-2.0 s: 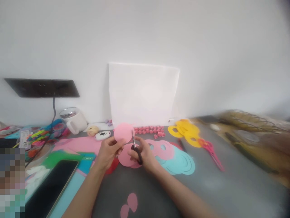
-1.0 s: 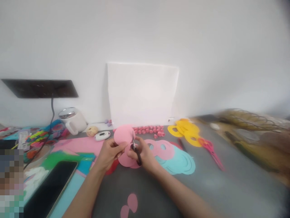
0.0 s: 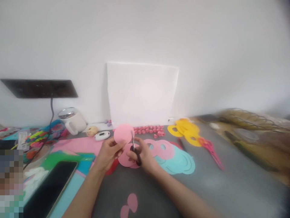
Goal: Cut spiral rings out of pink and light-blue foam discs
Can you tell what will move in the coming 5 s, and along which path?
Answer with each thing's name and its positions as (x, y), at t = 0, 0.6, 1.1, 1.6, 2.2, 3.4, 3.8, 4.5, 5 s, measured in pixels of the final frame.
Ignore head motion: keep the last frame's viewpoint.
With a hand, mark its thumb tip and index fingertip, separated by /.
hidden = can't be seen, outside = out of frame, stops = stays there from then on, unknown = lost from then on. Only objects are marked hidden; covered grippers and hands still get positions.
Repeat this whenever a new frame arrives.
left hand: (127, 142)/(123, 145) (127, 142)/(123, 147) (126, 141)/(122, 145) (124, 138)/(120, 144) (127, 142)/(123, 146) (124, 139)/(121, 144) (125, 138)/(124, 144) (120, 135)/(117, 142) (122, 138)/(119, 145)
right hand: (125, 154)/(130, 140) (126, 155)/(131, 138) (125, 153)/(132, 138) (125, 153)/(131, 139) (126, 153)/(131, 138) (126, 152)/(131, 138) (125, 153)/(131, 139) (125, 154)/(130, 146) (126, 153)/(132, 148)

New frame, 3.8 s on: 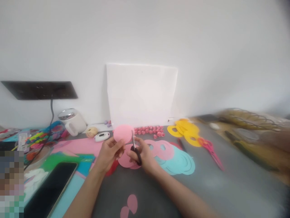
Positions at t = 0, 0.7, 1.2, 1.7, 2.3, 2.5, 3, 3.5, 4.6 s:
pink foam disc: (123, 134) (119, 132) (122, 136) (122, 135) (116, 132) (119, 133) (124, 137) (124, 136) (121, 138)
left hand: (125, 139)/(123, 145) (120, 136)/(117, 143) (122, 139)/(119, 146) (122, 139)/(119, 146) (118, 136)/(117, 143) (121, 138)/(119, 144) (125, 141)/(123, 149) (125, 141)/(122, 148) (128, 144)/(124, 149)
right hand: (125, 154)/(131, 140) (125, 155)/(130, 147) (125, 154)/(132, 149) (126, 153)/(131, 148) (123, 164)/(126, 153) (124, 162)/(127, 150) (125, 155)/(130, 146) (125, 155)/(130, 147) (124, 159)/(129, 148)

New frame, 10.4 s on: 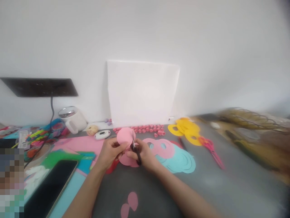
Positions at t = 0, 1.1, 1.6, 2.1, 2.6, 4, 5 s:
left hand: (129, 144)/(124, 149) (129, 140)/(126, 146) (129, 142)/(124, 152) (127, 140)/(123, 149) (128, 139)/(124, 148) (125, 138)/(121, 146) (128, 141)/(123, 148)

